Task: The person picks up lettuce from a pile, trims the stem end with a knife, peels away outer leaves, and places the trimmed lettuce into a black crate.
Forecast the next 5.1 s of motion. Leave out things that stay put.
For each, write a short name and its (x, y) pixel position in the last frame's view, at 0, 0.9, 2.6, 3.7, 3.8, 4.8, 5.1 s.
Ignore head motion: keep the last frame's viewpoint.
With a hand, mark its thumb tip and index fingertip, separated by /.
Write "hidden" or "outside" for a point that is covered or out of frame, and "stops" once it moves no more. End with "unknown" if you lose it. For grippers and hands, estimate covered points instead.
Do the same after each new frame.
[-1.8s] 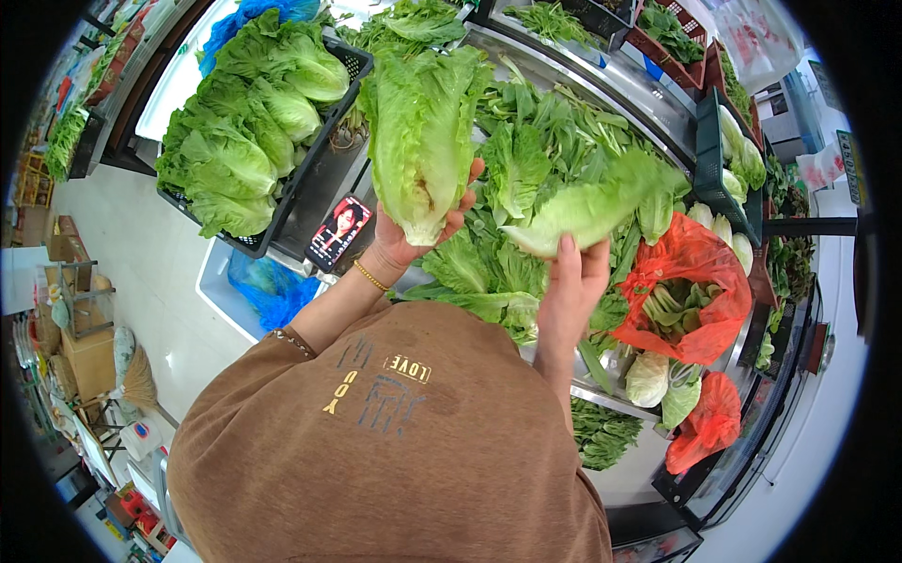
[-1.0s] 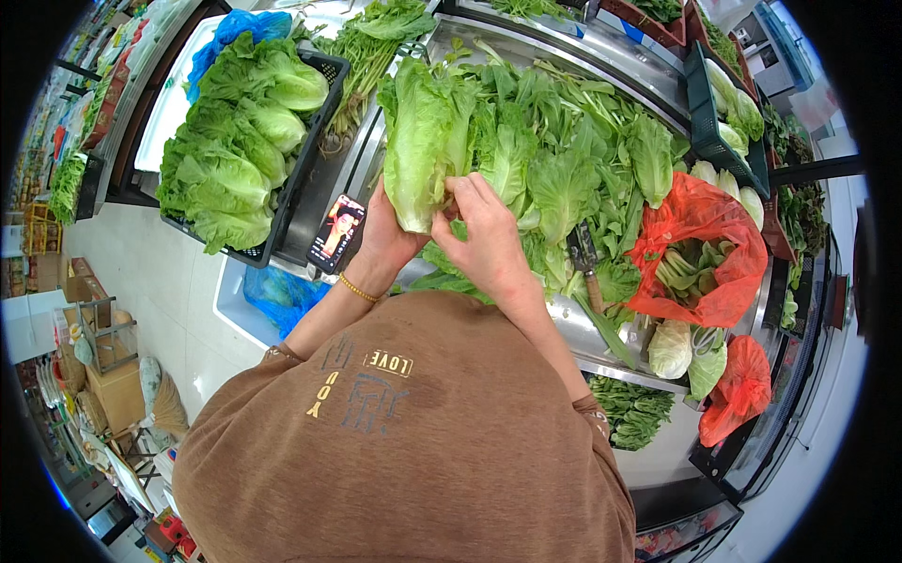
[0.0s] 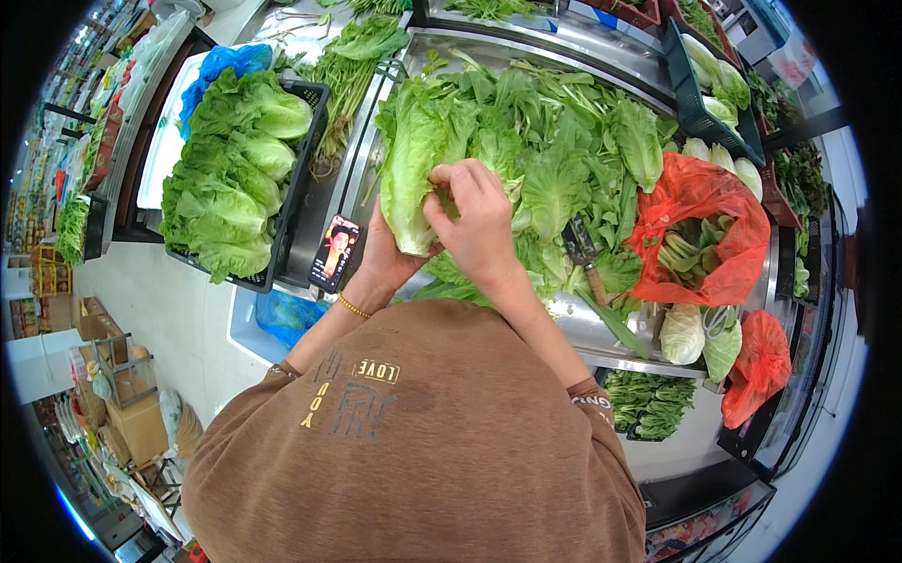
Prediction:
romaine lettuce head: (420, 162) (424, 146) (237, 156) (224, 166) stops
romaine lettuce head: (637, 144) (637, 144) (637, 144) (641, 173) (632, 159) (493, 188) (498, 180)
wooden-handled knife: (584, 253) (584, 253) (584, 253) (584, 253) (584, 253) (545, 211) (549, 210)
left hand: (383, 187)/(427, 178) (413, 190)/(387, 151) (242, 173)/(238, 159) (624, 179)/(672, 158) (616, 175)/(656, 139) (479, 233)/(486, 195) (480, 226)/(488, 191)
right hand: (439, 193)/(443, 170) (467, 236)/(494, 183) (367, 166)/(373, 136) (637, 197)/(661, 180) (622, 226)/(645, 210) (552, 266)/(566, 263) (549, 260)/(561, 252)

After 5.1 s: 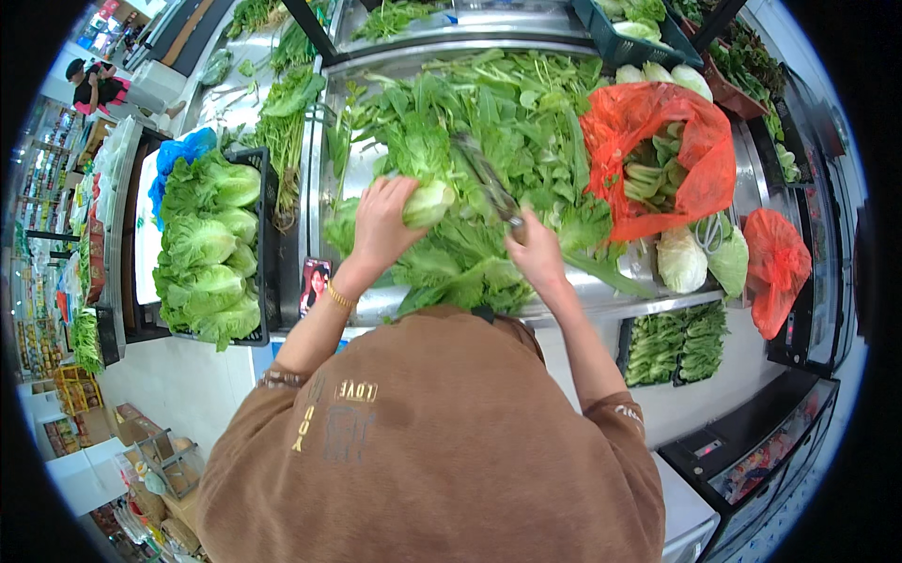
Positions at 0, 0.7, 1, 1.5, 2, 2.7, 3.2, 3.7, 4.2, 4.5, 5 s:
romaine lettuce head: (424, 176) (430, 167) (478, 152) (364, 162) (350, 183) (317, 226) (353, 225) (348, 225) (410, 173) (363, 188) (369, 195)
wooden-handled knife: (492, 187) (541, 208) stops
loose lettuce leaf: hidden hidden hidden hidden hidden hidden (378, 222) (431, 178) hidden hidden hidden
left hand: (423, 224)/(416, 189) (437, 222)/(454, 219) (435, 224)/(439, 185) (369, 180)/(397, 171) (352, 187)/(390, 173) (307, 240)/(352, 197) (342, 226)/(380, 206) (329, 230)/(367, 199) (353, 192)/(397, 172) (338, 215)/(397, 180) (351, 219)/(396, 195)
right hand: (506, 235)/(517, 223) (537, 224)/(555, 208) (509, 158)/(478, 154) (409, 234)/(422, 186) (475, 236)/(474, 214) (386, 277)/(377, 250) (411, 256)/(418, 245) (442, 249)/(452, 235) (433, 241)/(446, 208) (412, 251)/(427, 191) (413, 252)/(420, 231)

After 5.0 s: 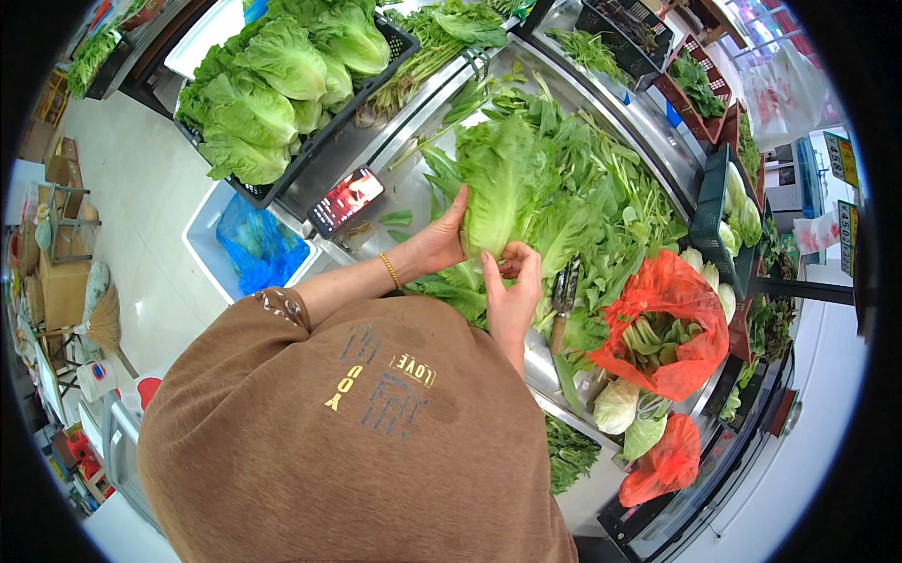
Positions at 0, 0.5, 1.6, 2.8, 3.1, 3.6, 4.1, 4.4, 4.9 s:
romaine lettuce head: (283, 62) (283, 62) (282, 59) (512, 475) stops
romaine lettuce head: (496, 183) (473, 186) (324, 17) (511, 489) stops
loose lettuce leaf: (496, 197) (553, 232) hidden hidden hidden hidden hidden hidden hidden
black crate of lettuce: (292, 93) (292, 93) (292, 93) (383, 118) (441, 224) (451, 557) (511, 511) (526, 485) (531, 478)
left hand: (462, 183)/(505, 198) (436, 173)/(490, 183) (321, 96)/(311, 65) (178, 103)/(200, 97) (261, 22)/(293, 26) (551, 384)/(538, 373) (525, 437)/(515, 425) (513, 417)/(504, 408) (500, 409)/(490, 395)
right hand: (487, 257)/(507, 248) (499, 262)/(513, 253) (347, 55)/(360, 14) (519, 79)/(495, 91) (604, 307)/(572, 285) outside (463, 537)/(457, 526) (503, 507)/(493, 499) (483, 495)/(480, 498)

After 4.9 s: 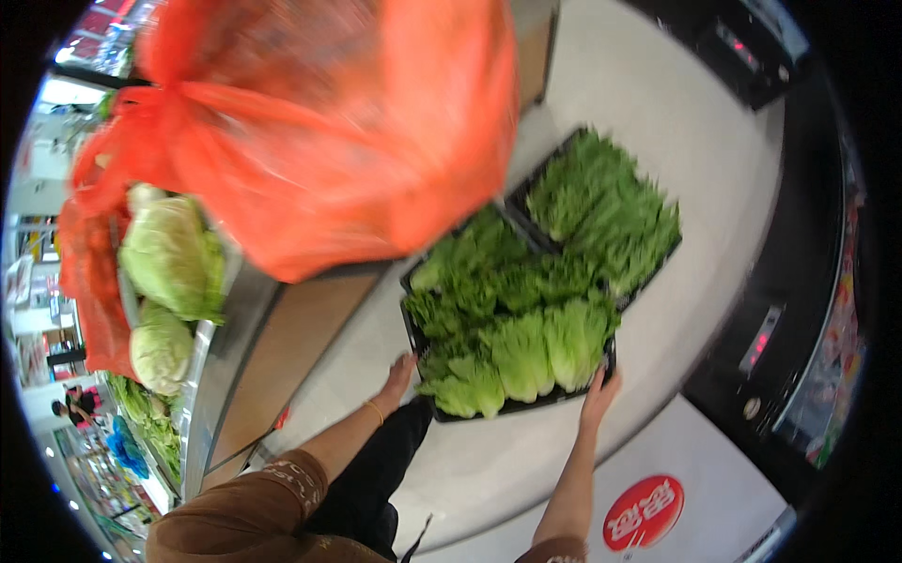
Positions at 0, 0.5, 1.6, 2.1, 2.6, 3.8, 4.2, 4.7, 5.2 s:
black crate of lettuce: (513, 342) (482, 347) stops
knotted red plastic bag: (327, 127) (327, 127) (286, 44) (67, 72) (239, 45) (131, 168) stops
dark green plastic crate: hidden outside outside outside outside (125, 7) (74, 305) (115, 480) (147, 482)
bunch of leafy cabbage greens: hidden outside outside outside outside outside (101, 284) (79, 470) (105, 475)
left hand: (415, 356)/(414, 353) (388, 424)/(395, 418) (142, 381)/(154, 357) (113, 157)/(128, 92) (178, 171)/(205, 169) (57, 173)/(86, 130) (54, 399)/(54, 377) outside (162, 550)/(161, 543)
right hand: (600, 375)/(616, 371) (507, 481)/(509, 483) (262, 32)/(277, 42) unknown

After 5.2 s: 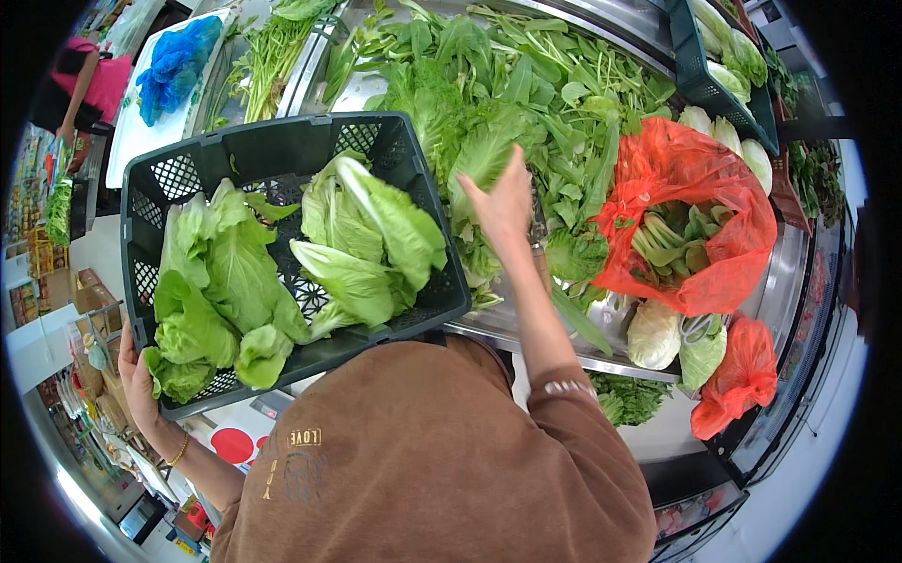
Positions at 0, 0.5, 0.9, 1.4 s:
dark green plastic crate: (289, 260) (289, 250) (290, 237) (375, 92)
bunch of leafy cabbage greens: (289, 274) (269, 252) (326, 234) (489, 157)
left hand: (149, 348)/(138, 313) (155, 328)/(145, 298) (90, 316)/(80, 263) outside
right hand: (462, 178)/(523, 149) (546, 172)/(572, 162) (462, 253)/(468, 245) (470, 241)/(455, 230)

